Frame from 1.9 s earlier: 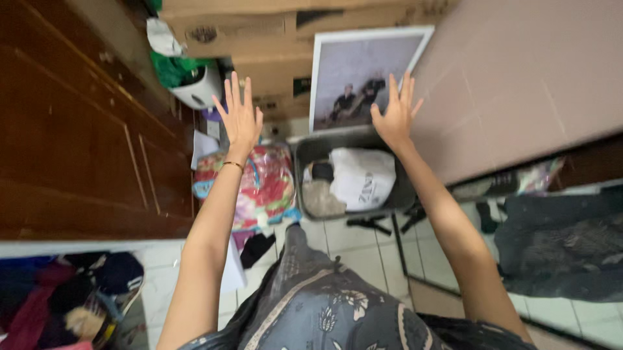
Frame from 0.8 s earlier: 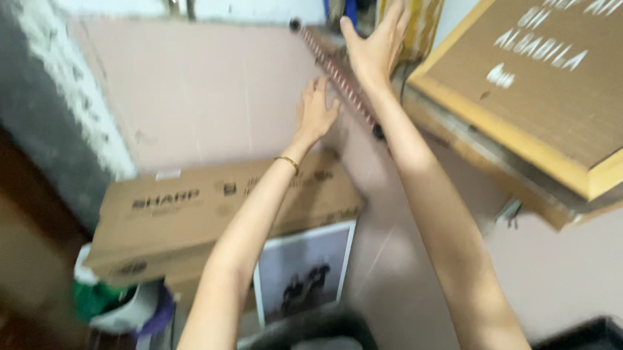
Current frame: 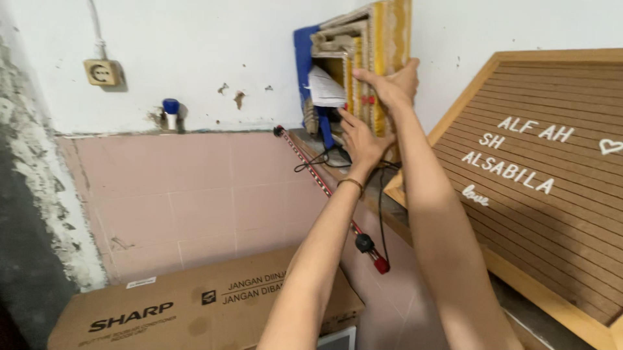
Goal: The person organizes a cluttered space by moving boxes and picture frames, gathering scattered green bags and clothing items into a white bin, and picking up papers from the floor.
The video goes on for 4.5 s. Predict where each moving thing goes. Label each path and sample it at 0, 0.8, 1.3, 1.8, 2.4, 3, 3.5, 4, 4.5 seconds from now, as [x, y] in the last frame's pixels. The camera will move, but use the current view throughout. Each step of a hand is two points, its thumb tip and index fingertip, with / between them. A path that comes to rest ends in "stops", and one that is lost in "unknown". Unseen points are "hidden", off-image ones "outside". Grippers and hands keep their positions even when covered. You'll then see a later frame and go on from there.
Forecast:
stack of nested yellow trays with blue bag: [352, 78] [357, 67] [291, 135] [176, 253] [226, 300] [245, 286] [238, 292] [305, 267] [320, 264]
red LED tube light with black cord: [329, 196] [329, 196] [329, 196] [329, 196] [329, 196] [329, 196] [294, 308] [326, 288] [341, 312]
left hand: [397, 136]/[338, 110] [390, 128]/[351, 97] unknown
right hand: [356, 74]/[403, 62] [359, 59]/[419, 36] unknown

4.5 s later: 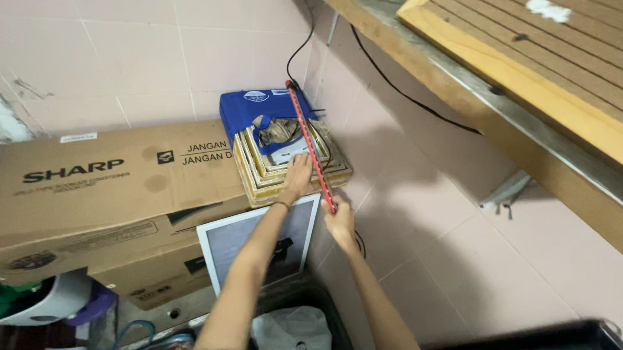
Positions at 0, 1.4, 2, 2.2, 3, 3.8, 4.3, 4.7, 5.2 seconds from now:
red LED tube light with black cord: [311, 151] [336, 17] [184, 41] [142, 47] [54, 287] [115, 308] [94, 328] [70, 349] outside
left hand: [321, 184]/[312, 158] [365, 3]/outside unknown
right hand: [324, 201]/[330, 203] [391, 18]/outside [367, 34]/[382, 4] [306, 50]/outside [180, 123]/[190, 149] [206, 301]/[220, 290] [213, 300]/[218, 264] [272, 212]/[262, 211] [212, 269]/[214, 261]

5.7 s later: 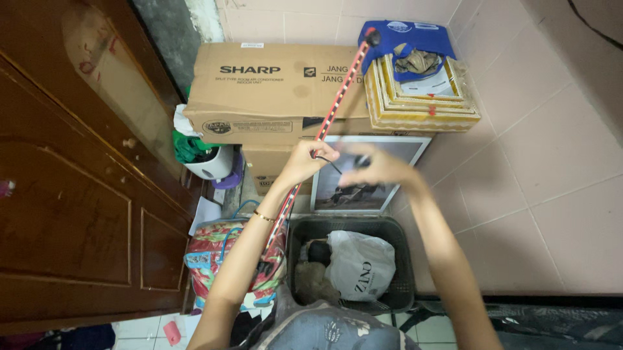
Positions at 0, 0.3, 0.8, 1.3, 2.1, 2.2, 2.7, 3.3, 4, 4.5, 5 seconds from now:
red LED tube light with black cord: [314, 154] [304, 159] [282, 112] [248, 83] [371, 45] [380, 56] [368, 47] [352, 33] [362, 37] [368, 34] [373, 17]
left hand: [336, 156]/[334, 158] [332, 156]/[330, 152] [308, 111]/[305, 104] [267, 59]/[264, 47] [388, 77]/[377, 51] [393, 73]/[380, 49] [374, 60]/[368, 55] [342, 95]/[336, 70] stops
right hand: [351, 170]/[344, 150] [352, 153]/[356, 156] [359, 189]/[355, 151] [375, 209]/[377, 214] [401, 117]/[405, 107] [412, 104]/[415, 96] [408, 60]/[406, 48] [392, 40]/[388, 28] [387, 40]/[401, 26] [400, 40]/[406, 26] [408, 42]/[424, 42]

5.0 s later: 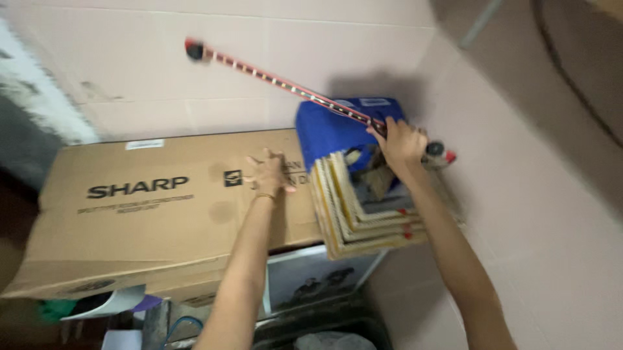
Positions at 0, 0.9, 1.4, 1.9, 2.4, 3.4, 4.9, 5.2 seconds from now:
red LED tube light with black cord: [319, 100] [443, 175] [391, 190] [365, 271] [400, 280] [441, 174] hidden hidden
left hand: [292, 191]/[283, 154] [453, 197]/[436, 194] [421, 212]/[426, 175] [418, 202]/[410, 198] [413, 170]/[408, 177] [405, 195]/[401, 172] outside outside
right hand: [369, 131]/[389, 129] [449, 220]/[457, 218] [462, 232]/[479, 212] [398, 214]/[387, 178] [417, 288]/[423, 256] [441, 170]/[443, 161] outside outside

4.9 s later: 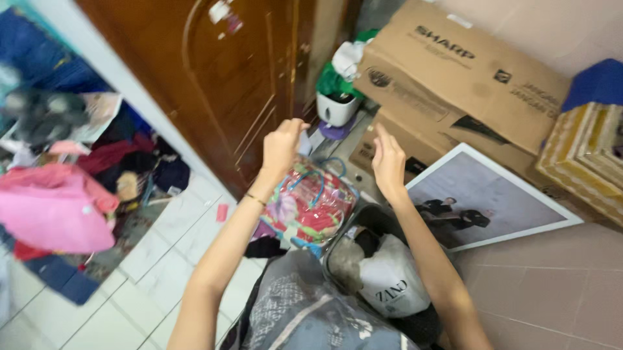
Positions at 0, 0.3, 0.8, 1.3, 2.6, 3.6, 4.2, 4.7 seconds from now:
white dispenser bin with purple base: [337, 109] [337, 109] [337, 109] [337, 109] [327, 140] [320, 194] [329, 207] [364, 147]
bundle of green and white cloth bags: [345, 66] [345, 66] [345, 66] [345, 66] [341, 82] [331, 129] [343, 132] [450, 21]
left hand: [302, 130]/[300, 126] [306, 153]/[304, 144] [306, 144]/[310, 124] [318, 126]/[324, 111] [323, 130]/[311, 121] [304, 160]/[309, 163] [314, 167]/[307, 169] [371, 51]/[362, 46]
right hand: [378, 142]/[380, 128] [336, 156]/[344, 158] [325, 146]/[337, 124] [336, 109]/[345, 120] [342, 139]/[345, 138] [351, 213]/[357, 203] [364, 213]/[370, 202] [442, 163]/[439, 153]

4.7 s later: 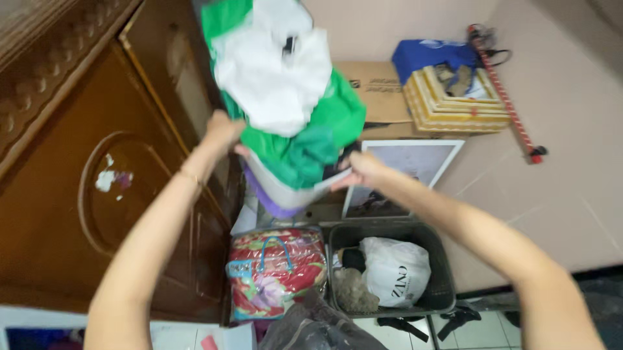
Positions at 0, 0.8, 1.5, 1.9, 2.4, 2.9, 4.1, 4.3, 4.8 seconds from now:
white dispenser bin with purple base: [287, 190] [405, 69] [410, 34] [407, 21] [415, 11] [418, 0] outside stops
bundle of green and white cloth bags: [282, 87] outside outside outside outside outside outside [298, 13] [297, 82]
left hand: [245, 122]/[235, 121] outside outside/[371, 10] outside outside/[366, 2] outside outside outside [310, 88]/[305, 84]
right hand: [346, 164]/[340, 158] [450, 64]/[439, 64] [445, 1]/[428, 17] outside/[436, 11] outside outside outside [324, 5]/outside [317, 107]/[317, 89]

